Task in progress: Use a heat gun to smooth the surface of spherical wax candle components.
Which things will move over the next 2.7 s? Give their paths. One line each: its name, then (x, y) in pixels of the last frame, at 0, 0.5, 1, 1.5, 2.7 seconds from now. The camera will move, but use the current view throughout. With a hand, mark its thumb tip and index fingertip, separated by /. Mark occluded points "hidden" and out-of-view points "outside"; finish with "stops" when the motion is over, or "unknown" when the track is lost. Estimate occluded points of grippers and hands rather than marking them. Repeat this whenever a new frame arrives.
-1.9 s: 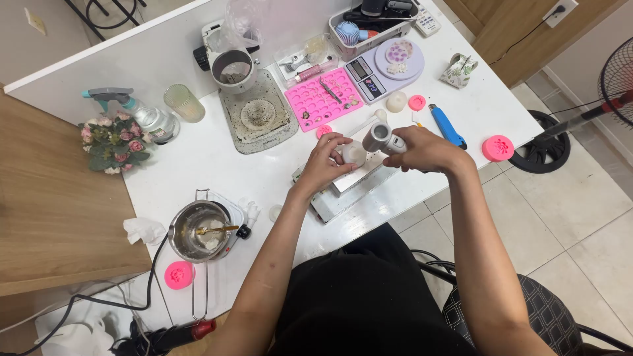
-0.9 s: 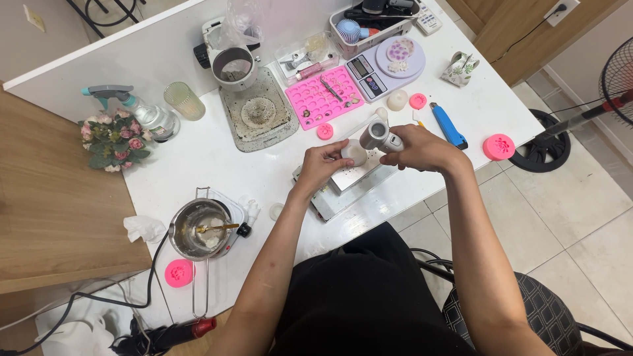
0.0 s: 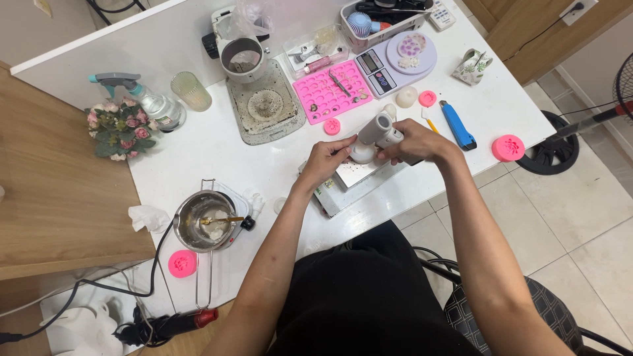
grey and white heat gun: (382, 131) (380, 133) (390, 132) (388, 132) (385, 145)
left hand: (351, 148)/(357, 136) (356, 160)/(359, 139) (374, 168)/(363, 140) (369, 170)/(362, 143) (369, 172)/(363, 134)
right hand: (381, 158)/(375, 143) (382, 161)/(382, 150) (390, 158)/(389, 148) (388, 157)/(387, 149) (387, 169)/(385, 156)

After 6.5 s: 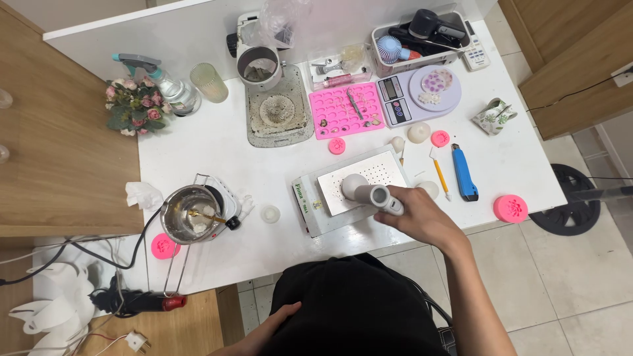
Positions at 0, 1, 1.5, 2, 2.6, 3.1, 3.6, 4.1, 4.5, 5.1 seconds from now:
grey and white heat gun: (378, 197) (377, 198) (401, 186) (419, 185) (404, 184) (400, 187) (403, 184) (401, 185) (399, 174) (395, 183)
white wax sphere: (353, 186) (353, 186) (353, 186) (373, 174) stops
right hand: (377, 217)/(375, 194) (377, 221)/(373, 200) (395, 209)/(394, 188) (408, 208)/(414, 198) (400, 205)/(403, 182) (404, 209)/(403, 191) (399, 207)/(398, 188) (399, 207)/(396, 182) (399, 196)/(400, 178) (394, 207)/(393, 184)

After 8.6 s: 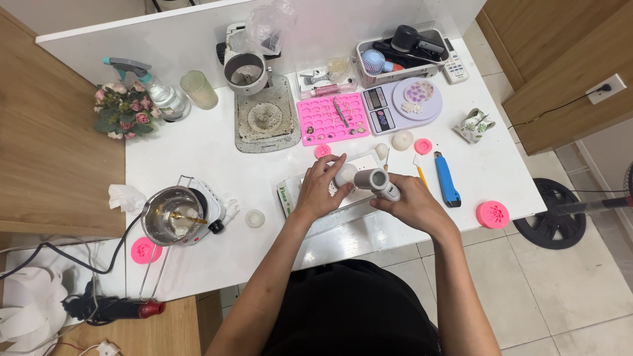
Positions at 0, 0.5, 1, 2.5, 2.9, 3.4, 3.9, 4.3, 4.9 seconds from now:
left hand: (351, 186)/(345, 156) (355, 193)/(347, 154) (358, 197)/(339, 155) (355, 194)/(343, 166) stops

